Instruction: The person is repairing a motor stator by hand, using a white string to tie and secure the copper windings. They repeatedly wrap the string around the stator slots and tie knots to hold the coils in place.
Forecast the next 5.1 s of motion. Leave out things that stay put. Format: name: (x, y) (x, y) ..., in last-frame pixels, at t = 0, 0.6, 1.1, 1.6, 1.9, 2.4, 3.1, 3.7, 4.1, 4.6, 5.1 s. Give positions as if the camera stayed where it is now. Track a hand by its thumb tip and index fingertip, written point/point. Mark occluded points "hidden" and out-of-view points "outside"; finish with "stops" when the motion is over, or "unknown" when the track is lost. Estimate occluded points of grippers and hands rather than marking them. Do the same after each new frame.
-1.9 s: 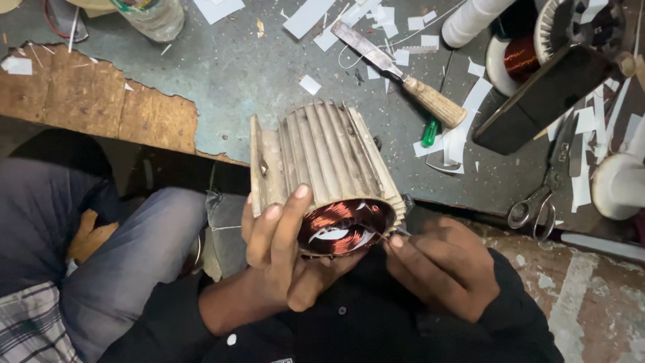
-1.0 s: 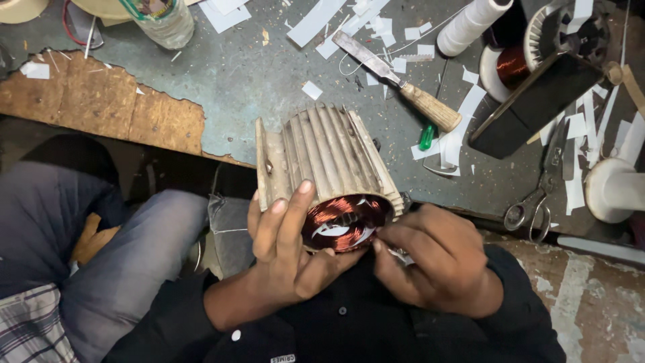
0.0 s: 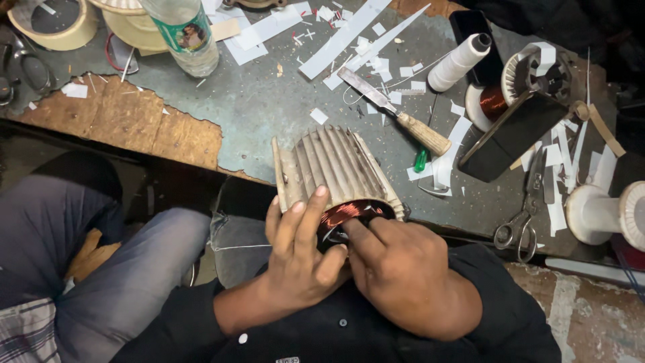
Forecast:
finned motor stator with copper windings: (338, 185) (340, 184) (344, 183) (346, 181) (345, 179) (346, 180) (346, 174) (346, 170) (347, 172) (343, 168) (338, 163)
length of white string: (247, 246) (250, 247) (250, 246) (250, 247) (245, 247) (248, 245) (254, 222) (261, 213) (259, 216) (251, 224) (245, 231)
left hand: (343, 237)/(334, 243) (345, 239)/(343, 245) (349, 238)/(348, 248) (361, 246)/(349, 243) (350, 244)/(343, 242) (353, 243)/(343, 242) (356, 238)/(341, 235) (352, 236)/(349, 231) (351, 238)/(356, 227) (357, 230)/(336, 231) (344, 226)/(338, 230)
right hand: (348, 247)/(347, 222) (355, 255)/(346, 224) (360, 251)/(355, 228) (356, 233)/(359, 217) (358, 235)/(359, 217) (361, 237)/(357, 219) (368, 226)/(370, 211) (366, 229)/(366, 211) (367, 223)/(372, 214) (366, 222)/(365, 205) (354, 231)/(353, 213)

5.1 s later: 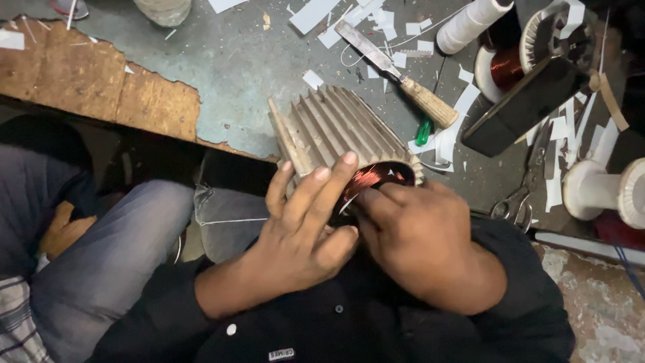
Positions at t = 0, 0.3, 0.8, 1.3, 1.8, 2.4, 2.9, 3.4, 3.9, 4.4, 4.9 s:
finned motor stator with copper windings: (345, 146) (345, 151) (351, 160) (350, 159) (351, 154) (344, 147) (327, 147) (325, 147) (348, 143) stops
length of white string: (236, 221) (234, 222) (256, 204) (260, 198) (252, 205) (236, 236) (345, 225) (346, 207) (345, 207) (355, 222) (396, 251)
left hand: (349, 218)/(342, 224) (361, 222)/(333, 232) (355, 234)/(347, 240) (352, 236)/(342, 245) (352, 235)/(342, 245) (363, 219)/(350, 206) (345, 193)/(310, 131) (333, 194)/(329, 185) (352, 201)/(354, 196) (349, 176)/(356, 165) (314, 70)/(323, 55)
right hand: (359, 221)/(359, 202) (369, 223)/(366, 199) (380, 234)/(374, 211) (378, 228)/(381, 216) (367, 237)/(366, 209) (372, 191)/(379, 186) (333, 150)/(332, 138) (338, 141)/(339, 115) (348, 223)/(347, 192) (351, 216)/(350, 214) outside

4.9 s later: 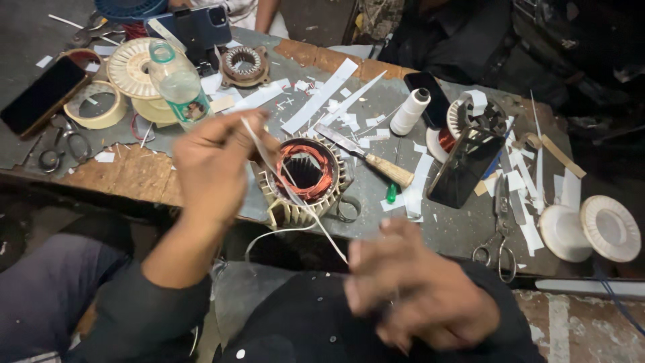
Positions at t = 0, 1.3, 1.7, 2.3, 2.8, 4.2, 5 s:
finned motor stator with copper windings: (303, 178) (298, 171) (296, 170) (291, 166) stops
length of white string: (312, 217) (361, 234) (355, 244) (321, 238) (342, 227) (290, 216) (324, 239)
left hand: (255, 121)/(265, 116) (275, 169)/(273, 161) (294, 181)/(289, 175) (293, 187)/(287, 185) (295, 183)/(288, 180) (295, 185)/(292, 187) (284, 203)/(283, 190)
right hand: (383, 328)/(385, 336) (448, 346)/(421, 317) (439, 355)/(427, 344) (323, 237)/(327, 182) outside/(379, 360) (296, 229)/(293, 230) (302, 199)/(303, 198)

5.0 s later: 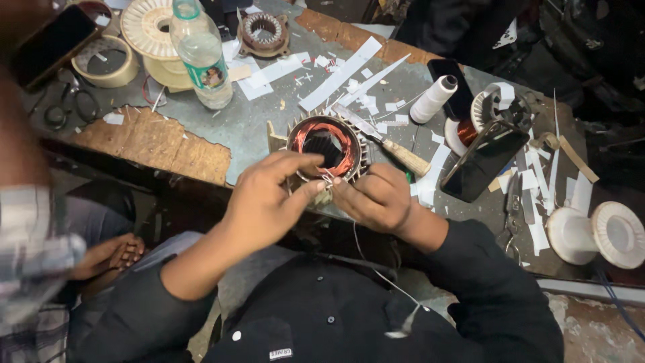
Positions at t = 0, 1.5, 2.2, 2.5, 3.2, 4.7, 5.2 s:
finned motor stator with copper windings: (324, 154) (323, 148) (324, 147) (324, 147) (324, 147) (317, 138) (317, 138)
length of white string: (355, 227) (341, 225) (348, 222) (350, 222) (352, 224) (315, 236) (329, 240)
left hand: (316, 187)/(316, 173) (311, 188)/(309, 186) (312, 178)/(318, 182) (302, 179)/(313, 181) (294, 173)/(305, 174) (321, 174)/(317, 166) (334, 180)/(320, 162)
right hand: (335, 185)/(339, 183) (390, 178)/(384, 195) (385, 169)/(378, 185) (394, 165)/(381, 183) (410, 165)/(393, 181) (329, 172)/(322, 162) (346, 159)/(345, 155)

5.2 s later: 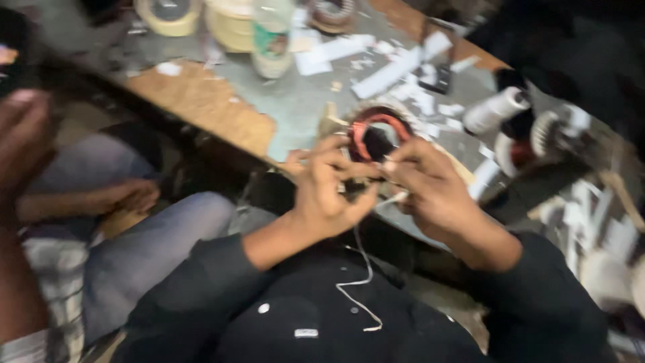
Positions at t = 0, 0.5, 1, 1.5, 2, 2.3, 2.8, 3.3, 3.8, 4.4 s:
finned motor stator with copper windings: (375, 143) (370, 144) (373, 147) (375, 149) (376, 154) (376, 154) (383, 164) (379, 156) (382, 153) (377, 160)
length of white string: (361, 247) (364, 242) (361, 244) (366, 244) (379, 250) (364, 250) (371, 246) (365, 254) (359, 253) (352, 247)
left hand: (378, 188)/(370, 167) (371, 179)/(344, 161) (372, 181)/(360, 158) (367, 175)/(371, 177) (340, 173)/(346, 171) (371, 200)/(369, 172) (378, 182)/(366, 184) (367, 191)/(364, 181) (363, 207)/(381, 195) (354, 208)/(358, 172)
right hand: (396, 169)/(395, 165) (402, 186)/(390, 175) (391, 176)/(394, 172) (391, 184)/(391, 178) (400, 193)/(412, 190) (411, 218)/(413, 223) (364, 135)/(365, 162) (357, 204)/(355, 203) outside outside/(444, 351)

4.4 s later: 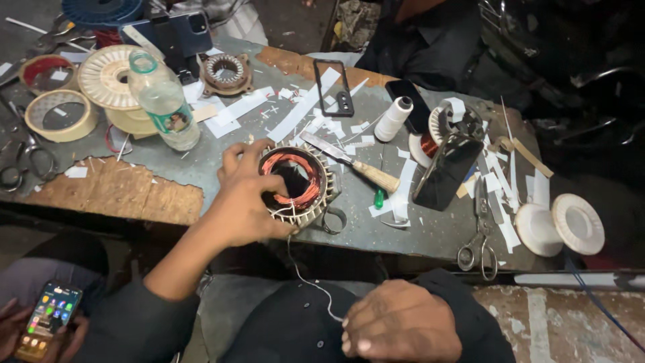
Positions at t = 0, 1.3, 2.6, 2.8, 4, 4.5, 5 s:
finned motor stator with copper windings: (292, 184) (307, 198) (295, 199) (296, 198) (295, 207) (306, 210) (312, 211)
length of white string: (297, 270) (329, 267) (315, 253) (317, 255) (314, 242) (317, 255) (319, 262)
left hand: (290, 232)/(283, 199) (315, 266)/(306, 277) (318, 255)/(312, 254) (315, 257)/(313, 255) (313, 261)/(311, 238) (315, 266)/(311, 228) (319, 269)/(314, 235)
right hand: (387, 352)/(375, 343) (370, 252)/(374, 241) (320, 249)/(323, 235) (322, 262)/(322, 243) (326, 258)/(323, 249) (357, 323)/(339, 309) (345, 267)/(355, 258)

